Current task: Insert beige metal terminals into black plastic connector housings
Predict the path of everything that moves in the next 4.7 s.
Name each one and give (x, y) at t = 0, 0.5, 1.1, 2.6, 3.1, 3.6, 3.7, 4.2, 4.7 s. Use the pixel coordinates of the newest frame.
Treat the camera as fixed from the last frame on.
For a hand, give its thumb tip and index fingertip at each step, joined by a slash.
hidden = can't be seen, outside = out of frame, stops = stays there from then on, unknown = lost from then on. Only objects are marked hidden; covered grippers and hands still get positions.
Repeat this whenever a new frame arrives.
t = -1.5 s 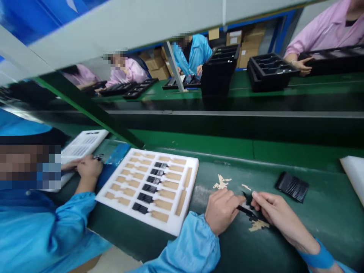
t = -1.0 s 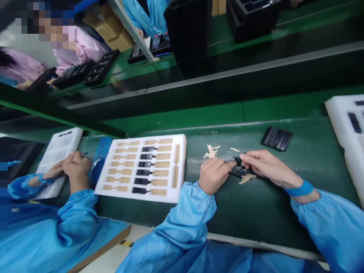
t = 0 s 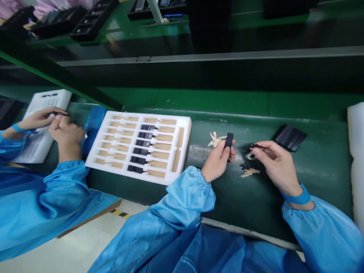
black plastic connector housing: (229, 141) (244, 153) (244, 152) (244, 152) (242, 153) (237, 147) (239, 150) (240, 154) (242, 155)
left hand: (231, 146)/(234, 143) (242, 158)/(242, 157) (243, 159)/(244, 159) (246, 159)/(243, 159) (246, 156)/(239, 160) (239, 150)/(235, 155) (240, 153)/(240, 153) (239, 161)/(236, 158) (243, 161)/(238, 160)
right hand: (251, 149)/(252, 145) (248, 154)/(250, 154) (246, 155)/(248, 156) (246, 155)/(249, 157) (254, 153)/(261, 141) (266, 146)/(265, 140) (260, 148)/(258, 145) (246, 157)/(247, 158) (247, 157)/(251, 161)

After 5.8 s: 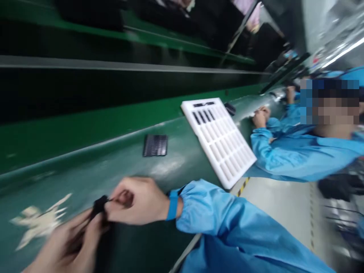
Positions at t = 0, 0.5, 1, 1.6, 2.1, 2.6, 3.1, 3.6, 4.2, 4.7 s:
black plastic connector housing: (99, 207) (99, 207) (100, 206) (108, 204) (103, 212) (103, 217) (102, 215) (108, 212) (105, 218) (109, 224)
right hand: (102, 210)/(117, 198) (104, 207)/(108, 185) (106, 209)/(113, 187) (113, 204)/(121, 197) (106, 209)/(116, 202) (103, 221)/(114, 208) (111, 199)/(121, 195) (111, 199)/(124, 198) (105, 204)/(99, 203) (107, 201)/(113, 225)

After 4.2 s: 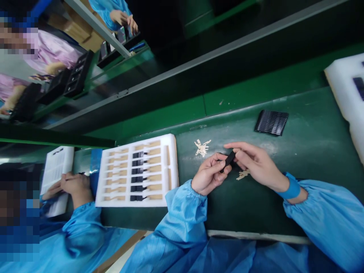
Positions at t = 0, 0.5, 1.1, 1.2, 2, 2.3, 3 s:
black plastic connector housing: (229, 159) (232, 163) (226, 159) (223, 159) (230, 161) (239, 144) (234, 130)
left hand: (227, 163)/(225, 161) (230, 166)/(229, 167) (225, 161)/(224, 160) (225, 160)/(223, 159) (230, 161)/(226, 161) (224, 153)/(226, 155) (225, 156)/(229, 157)
right hand: (234, 150)/(226, 149) (235, 149)/(233, 167) (225, 161)/(221, 155) (227, 158)/(222, 153) (231, 151)/(233, 156) (246, 135)/(248, 140) (239, 137)/(239, 138)

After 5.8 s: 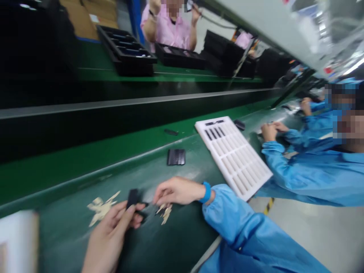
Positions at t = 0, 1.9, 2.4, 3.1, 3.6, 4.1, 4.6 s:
black plastic connector housing: (134, 199) (128, 211) (130, 212) (133, 213) (133, 214) (130, 215) (127, 216)
beige metal terminal: hidden (143, 216) (143, 215) (141, 213) (144, 205) (140, 212) (141, 212)
left hand: (140, 205)/(140, 203) (137, 207)/(136, 215) unknown
right hand: (156, 204)/(158, 202) (139, 222)/(146, 219) unknown

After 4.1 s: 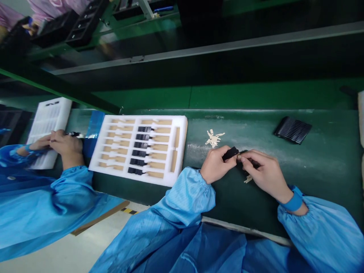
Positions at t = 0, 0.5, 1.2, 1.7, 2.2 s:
black plastic connector housing: (230, 153) (229, 153) (206, 137) (229, 153) (230, 153)
left hand: (235, 158)/(234, 159) (239, 156)/(235, 159) (215, 137)/(214, 143) (241, 156)/(243, 149) (237, 157)/(235, 156)
right hand: (242, 159)/(239, 162) (243, 158)/(239, 161) (245, 155)/(242, 158) (248, 157)/(246, 165) (248, 156)/(246, 157)

